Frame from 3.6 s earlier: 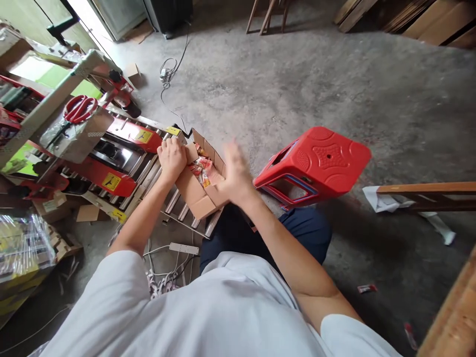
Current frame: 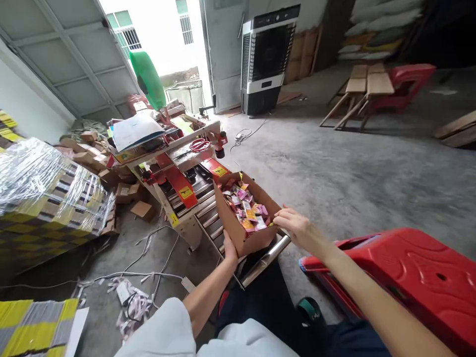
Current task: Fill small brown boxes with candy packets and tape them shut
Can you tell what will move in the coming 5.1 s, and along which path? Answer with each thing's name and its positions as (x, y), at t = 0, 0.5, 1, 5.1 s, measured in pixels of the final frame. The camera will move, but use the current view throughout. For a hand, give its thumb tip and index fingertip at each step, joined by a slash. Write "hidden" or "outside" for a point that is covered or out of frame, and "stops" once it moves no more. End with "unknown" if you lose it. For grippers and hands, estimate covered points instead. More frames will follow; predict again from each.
small brown box of candy packets: (246, 212) (249, 203) (255, 214) hidden
right hand: (284, 221)/(273, 228) (241, 222)/(242, 198) (241, 214)/(234, 205) (293, 234)/(279, 218)

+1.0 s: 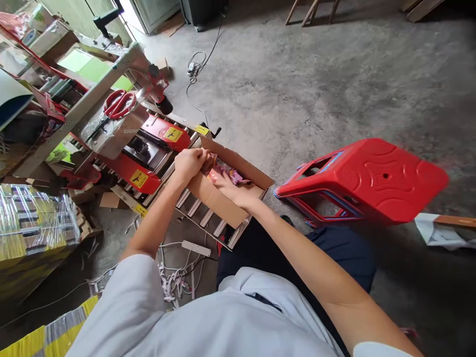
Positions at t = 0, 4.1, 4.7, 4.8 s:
right hand: (209, 191)/(198, 182) (267, 208)/(249, 197) (227, 195)/(216, 192) (240, 182)/(228, 179)

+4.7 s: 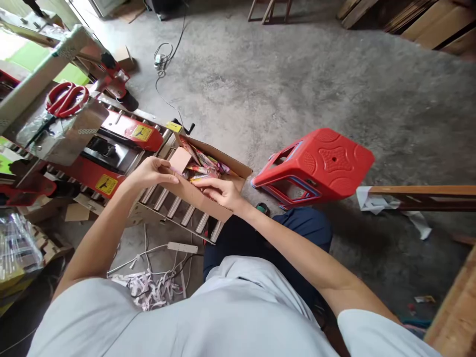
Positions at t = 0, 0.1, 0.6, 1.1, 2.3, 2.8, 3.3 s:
small brown box of candy packets: (204, 178) (202, 180) (208, 186) (204, 186) (197, 178) (131, 157) hidden
left hand: (180, 180)/(173, 177) (181, 178)/(173, 171) (194, 164)/(179, 145) (206, 188)/(198, 186) (207, 177)/(208, 162) (162, 142)/(159, 143) (321, 229)/(320, 220)
right hand: (203, 193)/(192, 190) (213, 178)/(202, 177) (205, 182)/(199, 156) unknown

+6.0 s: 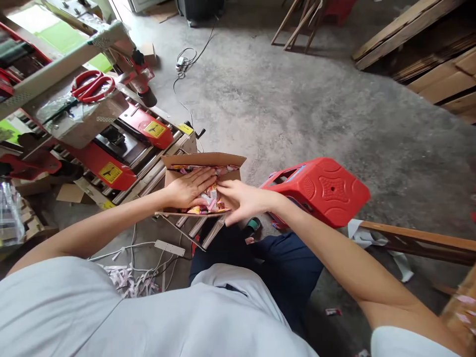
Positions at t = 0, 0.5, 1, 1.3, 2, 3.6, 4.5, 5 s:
small brown box of candy packets: (202, 185) (206, 186) (203, 191) (153, 165) hidden hidden hidden hidden
small brown box of candy packets: hidden hidden hidden hidden hidden (235, 196) (201, 178) (205, 182)
left hand: (206, 200)/(215, 178) (201, 191)/(196, 163) (222, 219)/(215, 182) (150, 187)/(159, 162) (312, 249)/(346, 244) (195, 171)/(196, 178) (191, 176)/(187, 167) (195, 172)/(205, 162)
right hand: (223, 214)/(213, 188) (214, 185)/(212, 158) (221, 204)/(219, 185) (151, 194)/(161, 165) (374, 338)/(366, 321) (291, 212)/(282, 222) (226, 168)/(214, 160) (213, 158)/(213, 149)

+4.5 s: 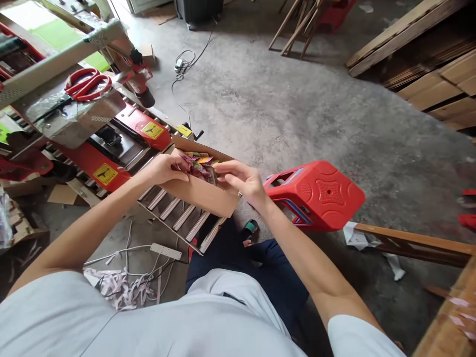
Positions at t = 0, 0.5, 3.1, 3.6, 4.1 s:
small brown box of candy packets: hidden hidden hidden outside (195, 191)
left hand: (189, 179)/(186, 170) (193, 174)/(204, 165) outside unknown
right hand: (226, 171)/(213, 162) (212, 161)/(213, 152) unknown

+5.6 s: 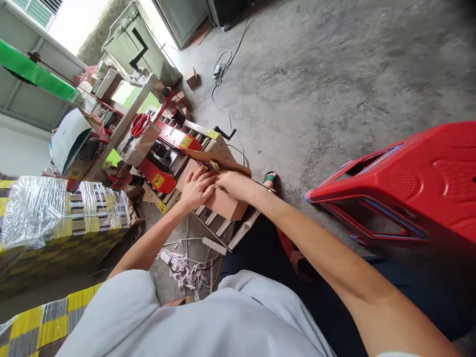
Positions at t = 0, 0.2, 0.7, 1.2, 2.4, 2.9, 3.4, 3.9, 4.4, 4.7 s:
small brown box of candy packets: (216, 185) (217, 184) (211, 191) (205, 184) hidden hidden hidden hidden hidden hidden
small brown box of candy packets: hidden hidden hidden hidden hidden hidden outside (201, 206) (202, 208) (208, 204)
left hand: (213, 185)/(217, 179) (212, 184)/(215, 182) (207, 187)/(210, 174) (201, 180)/(202, 172) outside unknown
right hand: (220, 182)/(213, 185) (212, 172)/(210, 156) (223, 188)/(216, 177) (212, 204)/(212, 176) unknown

